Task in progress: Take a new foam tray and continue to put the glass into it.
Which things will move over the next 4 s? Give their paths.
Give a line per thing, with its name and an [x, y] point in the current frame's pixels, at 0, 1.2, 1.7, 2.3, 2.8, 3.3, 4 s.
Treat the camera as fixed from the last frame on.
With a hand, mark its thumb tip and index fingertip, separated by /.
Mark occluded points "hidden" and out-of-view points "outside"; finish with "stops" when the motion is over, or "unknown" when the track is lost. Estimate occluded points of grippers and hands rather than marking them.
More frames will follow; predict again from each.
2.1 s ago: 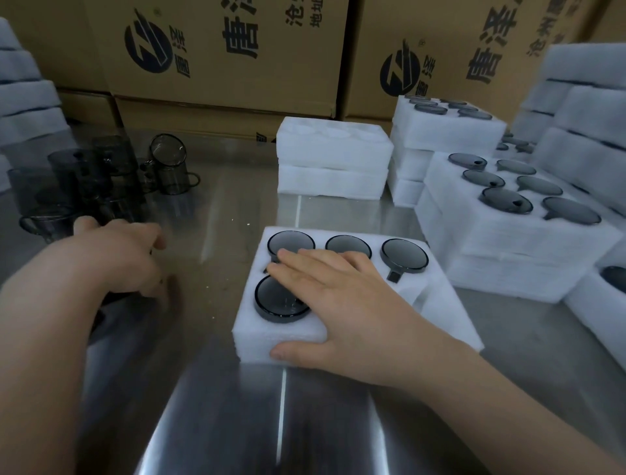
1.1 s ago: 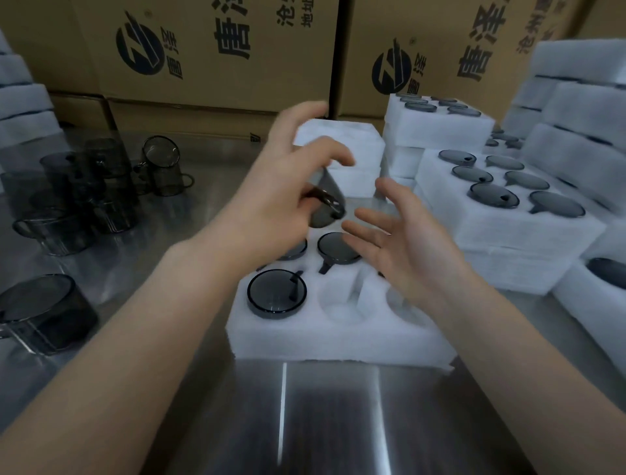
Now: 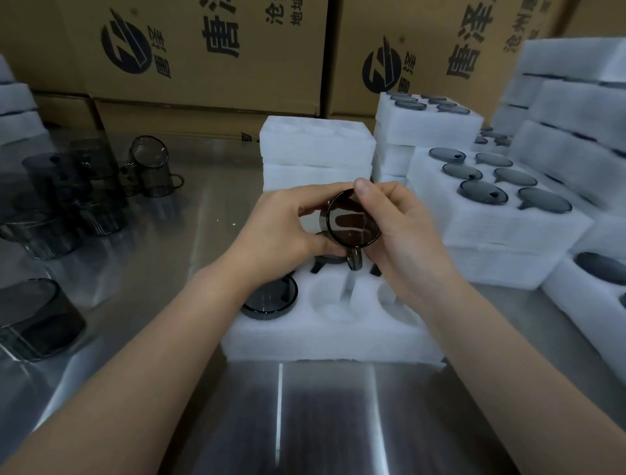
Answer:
smoky glass cup with handle: [349, 221] [342, 212] [312, 192] [321, 192] [318, 197] [325, 204] [320, 200]
left hand: [346, 253]/[357, 181] [344, 247]/[351, 153] [342, 222]/[318, 167] [350, 218]/[333, 157] [337, 236]/[327, 170] [341, 234]/[335, 180] [349, 233]/[313, 173]
right hand: [353, 183]/[356, 198] [365, 193]/[345, 189] [332, 205]/[345, 220] [347, 208]/[329, 223] [355, 220]/[332, 209] [358, 196]/[353, 232] [342, 206]/[339, 171]

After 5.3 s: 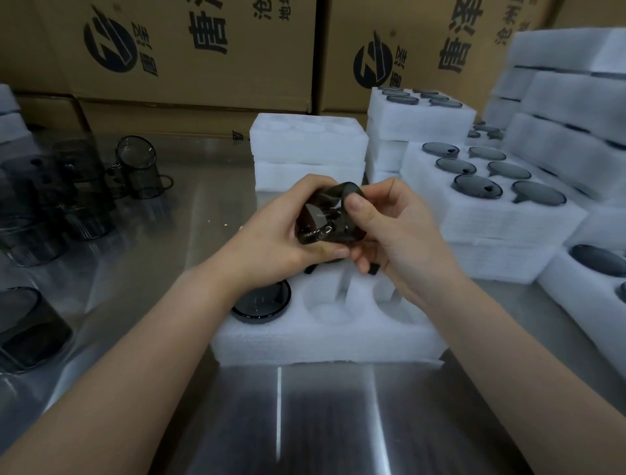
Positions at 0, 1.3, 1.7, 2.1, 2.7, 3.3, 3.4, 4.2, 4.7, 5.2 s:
smoky glass cup with handle: [330, 215] [331, 219] [338, 219] [343, 211] [335, 221] [347, 215] [343, 212] [343, 226] [333, 200] [330, 205]
left hand: [352, 251]/[344, 195] [343, 249]/[347, 168] [351, 252]/[352, 166] [368, 271]/[354, 158] [353, 248]/[353, 169] [367, 254]/[368, 144] [367, 259]/[359, 141] [352, 253]/[359, 159] [335, 232]/[339, 161] [349, 233]/[342, 161]
right hand: [345, 193]/[359, 197] [331, 199]/[330, 193] [363, 171]/[331, 184] [356, 176]/[330, 188] [348, 183]/[347, 205] [361, 162]/[300, 177] [352, 176]/[306, 185] [361, 181]/[361, 189] [360, 184]/[343, 172] [350, 186]/[335, 161]

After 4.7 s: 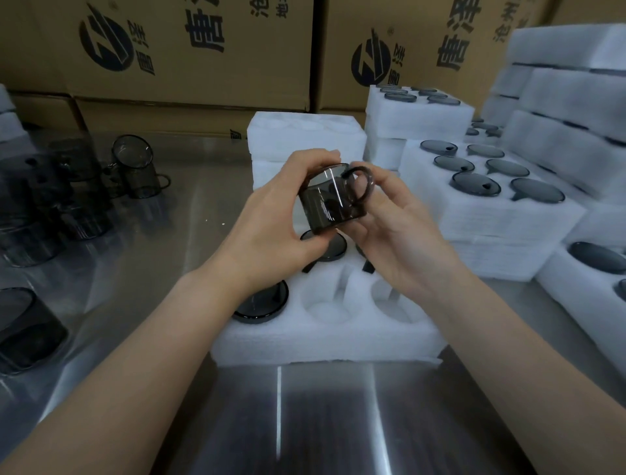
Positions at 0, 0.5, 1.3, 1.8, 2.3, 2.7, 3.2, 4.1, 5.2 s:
smoky glass cup with handle: [331, 198] [327, 203] [338, 205] [340, 197] [333, 256] [337, 276] [328, 286] [316, 289] [328, 296]
left hand: [333, 231]/[336, 159] [347, 231]/[339, 159] [349, 241]/[354, 160] [315, 187]/[307, 123] [282, 181]/[298, 179] [290, 192]/[305, 195] [292, 197]/[308, 198] [297, 202]/[316, 204] [131, 216]/[70, 185]
right hand: [358, 182]/[340, 170] [347, 184]/[332, 159] [371, 163]/[337, 162] [362, 172]/[340, 145] [321, 223]/[329, 223] [312, 265]/[344, 251] [292, 276]/[335, 264] [287, 284]/[281, 235] [302, 255]/[280, 237]

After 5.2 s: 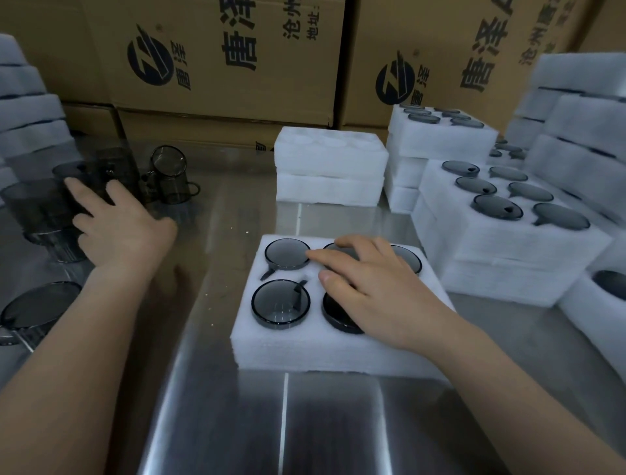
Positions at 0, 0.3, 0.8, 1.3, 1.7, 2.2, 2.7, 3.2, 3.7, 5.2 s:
smoky glass cup with handle: [37, 206] [37, 206] [51, 204] [151, 153] [355, 201] [372, 212] [373, 226] [379, 230] [359, 208] [378, 236]
left hand: [165, 221]/[115, 191] [156, 214]/[99, 178] [134, 187]/[83, 180] [170, 168]/[140, 151] [338, 225]/[340, 195] [372, 249]/[367, 181] [361, 262]/[375, 188] [359, 260]/[381, 193] [358, 246]/[359, 184] [361, 273]/[381, 209]
right hand: [324, 268]/[303, 248] [324, 268]/[302, 249] [321, 269]/[303, 248] [328, 258]/[311, 241] [401, 192]/[392, 190] [398, 198]/[374, 198] [388, 199]/[386, 215] [340, 243]/[374, 211] [372, 216]/[356, 194] [361, 217]/[388, 218]

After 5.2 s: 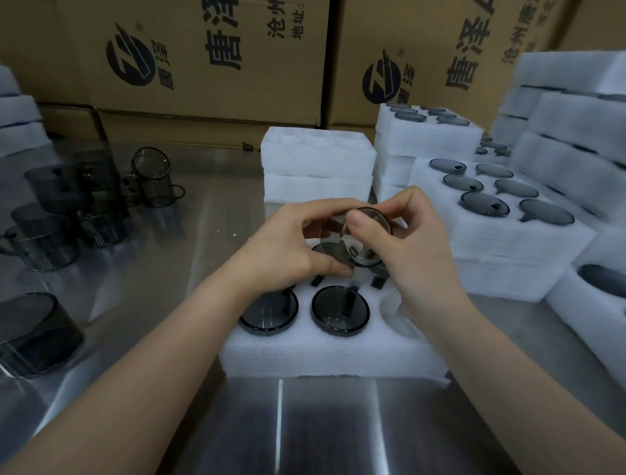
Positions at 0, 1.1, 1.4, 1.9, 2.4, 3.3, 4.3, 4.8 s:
smoky glass cup with handle: [366, 237] [340, 204] [341, 200] [337, 196] [341, 207] [349, 225] [363, 231] [365, 225]
left hand: [351, 274]/[370, 208] [351, 241]/[347, 188] [338, 229]/[338, 180] [324, 193]/[341, 200] [338, 222]/[346, 196] [362, 218]/[342, 193] [376, 282]/[382, 189] [371, 264]/[377, 171]
right hand: [349, 218]/[376, 218] [371, 195]/[360, 217] [375, 199]/[360, 237] [353, 219]/[347, 208] [392, 183]/[369, 229] [324, 250]/[334, 184] [391, 187]/[359, 187] [399, 178]/[341, 192]

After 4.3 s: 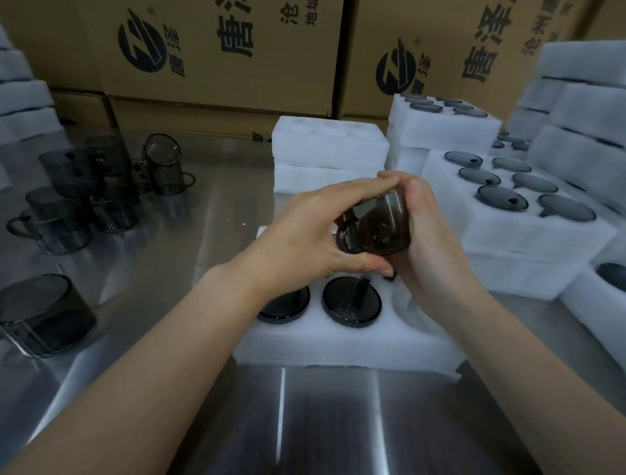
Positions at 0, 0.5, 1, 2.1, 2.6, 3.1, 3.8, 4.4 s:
smoky glass cup with handle: [378, 221] [380, 215] [387, 225] [389, 225] [369, 224] [418, 259] [419, 299] [408, 306]
left hand: [390, 274]/[399, 178] [385, 255]/[395, 159] [369, 252]/[396, 180] [402, 250]/[399, 170] [366, 252]/[397, 166] [359, 243]/[374, 188] [335, 237]/[339, 226] [336, 235]/[342, 229]
right hand: [409, 177]/[374, 176] [418, 167]/[355, 181] [405, 176]/[372, 197] [403, 176]/[372, 177] [397, 183]/[392, 154] [400, 244]/[400, 192] [414, 306]/[377, 278] [374, 322]/[364, 253]

